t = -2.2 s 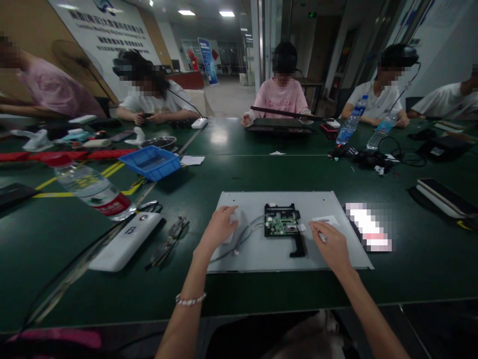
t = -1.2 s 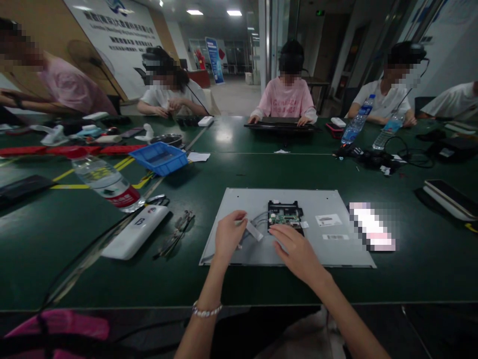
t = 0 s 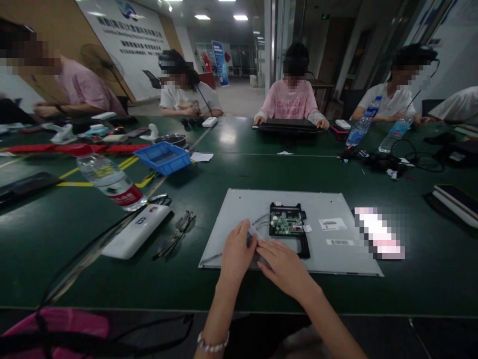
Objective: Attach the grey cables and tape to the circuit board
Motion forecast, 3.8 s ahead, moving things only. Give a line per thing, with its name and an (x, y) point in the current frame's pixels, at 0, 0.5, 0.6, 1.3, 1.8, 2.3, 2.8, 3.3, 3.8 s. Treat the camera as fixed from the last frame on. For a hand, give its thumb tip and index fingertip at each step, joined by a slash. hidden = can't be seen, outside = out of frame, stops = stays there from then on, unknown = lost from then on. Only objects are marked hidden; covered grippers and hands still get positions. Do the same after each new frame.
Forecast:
long white tape strip: (254, 232) (257, 237) (257, 236) (260, 239) (251, 228) (242, 222) (242, 220) stops
small white tape piece: (307, 228) (307, 228) (307, 228) (307, 228) (307, 227) (307, 226) (316, 226) stops
left hand: (254, 236)/(252, 222) (253, 237)/(253, 225) (253, 238)/(255, 226) (260, 242)/(261, 230) (259, 242)/(262, 244) (240, 238)/(247, 237) (259, 225)/(263, 218) (276, 204)/(277, 207) (273, 198)/(275, 201)
right hand: (262, 265)/(254, 249) (274, 256)/(263, 244) (275, 256)/(262, 245) (273, 259)/(262, 253) (308, 243)/(300, 234) (317, 233)/(309, 230) (330, 235)/(319, 227) (329, 233)/(318, 226) (328, 231)/(319, 224)

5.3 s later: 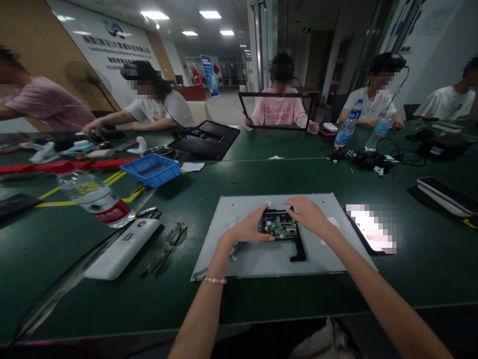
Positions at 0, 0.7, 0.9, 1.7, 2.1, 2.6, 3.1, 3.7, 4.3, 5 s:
small white tape piece: (268, 203) (265, 201) (267, 201) (302, 206) (302, 206) (302, 206) (301, 205) (287, 207) stops
right hand: (290, 211)/(285, 206) (267, 204)/(262, 201) (271, 201)/(266, 199) (315, 210)/(310, 206) (316, 225)/(311, 219) (320, 218)/(316, 216) (306, 208)/(305, 210) (288, 210)/(287, 213) stops

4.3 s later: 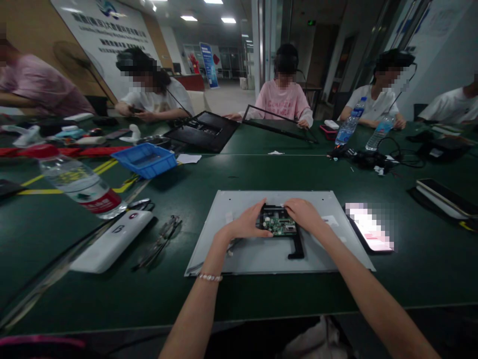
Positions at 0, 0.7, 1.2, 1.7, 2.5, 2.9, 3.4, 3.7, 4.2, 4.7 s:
small white tape piece: (316, 223) (316, 223) (316, 223) (315, 222) (310, 224) (303, 224) stops
right hand: (288, 208)/(285, 208) (286, 208)/(284, 209) (319, 212)/(312, 206) (320, 226)/(316, 220) (316, 228)/(307, 223) (307, 228)/(303, 228) (305, 232)/(297, 227) (306, 232)/(298, 225) (311, 232)/(303, 225) (311, 235)/(303, 227)

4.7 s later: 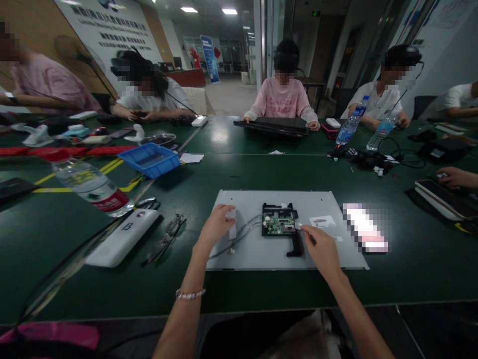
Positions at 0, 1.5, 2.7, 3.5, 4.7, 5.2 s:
long white tape strip: (232, 228) (240, 224) (245, 236) (233, 225) (235, 219) (235, 219)
small white tape piece: (298, 225) (298, 226) (300, 226) (314, 223) stops
small white tape piece: (284, 205) (284, 205) (284, 205) (284, 205) (303, 201) (304, 202)
left hand: (233, 218)/(236, 209) (242, 240)/(248, 231) (249, 247)/(251, 235) (226, 241)/(232, 240) (274, 209)/(275, 195) (274, 227)/(270, 195)
right hand: (308, 235)/(301, 228) (247, 275)/(243, 249) (305, 234)/(299, 223) (324, 229)/(315, 222) (305, 202)/(299, 201) (306, 206)/(302, 201)

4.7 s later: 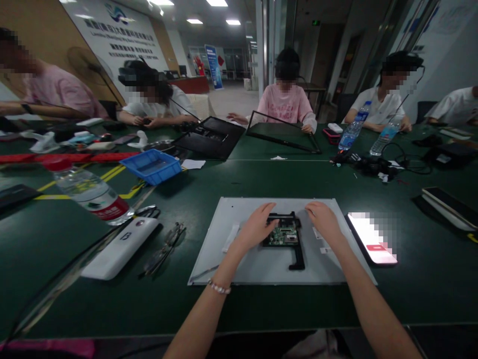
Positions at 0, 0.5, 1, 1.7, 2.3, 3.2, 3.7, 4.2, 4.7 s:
small white tape piece: (307, 209) (308, 210) (307, 210) (307, 210) (307, 209) (288, 214) (288, 213) (274, 211) (273, 210)
left hand: (277, 219)/(278, 204) (277, 238)/(273, 204) unknown
right hand: (309, 211)/(303, 209) (310, 214)/(306, 209) (309, 213)/(306, 212) (309, 213)/(306, 212) (310, 210)/(307, 211) (289, 216)/(285, 218) (289, 214)/(285, 214) (278, 213)/(273, 212) (278, 212)/(274, 211)

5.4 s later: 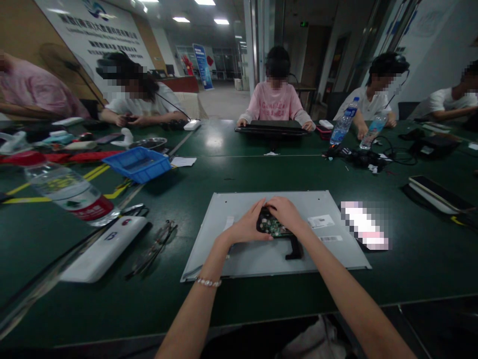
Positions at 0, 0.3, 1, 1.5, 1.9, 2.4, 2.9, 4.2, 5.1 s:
small white tape piece: (314, 222) (314, 222) (314, 222) (314, 222) (314, 222) (314, 222) (314, 222) (291, 226) (292, 227)
right hand: (270, 208)/(265, 208) (271, 207)/(266, 207) (270, 208)/(265, 207) (271, 209)/(265, 209) (271, 210)/(264, 209) (274, 209)/(264, 207) (311, 213)/(303, 208) (298, 227)/(293, 227) (302, 233)/(292, 226)

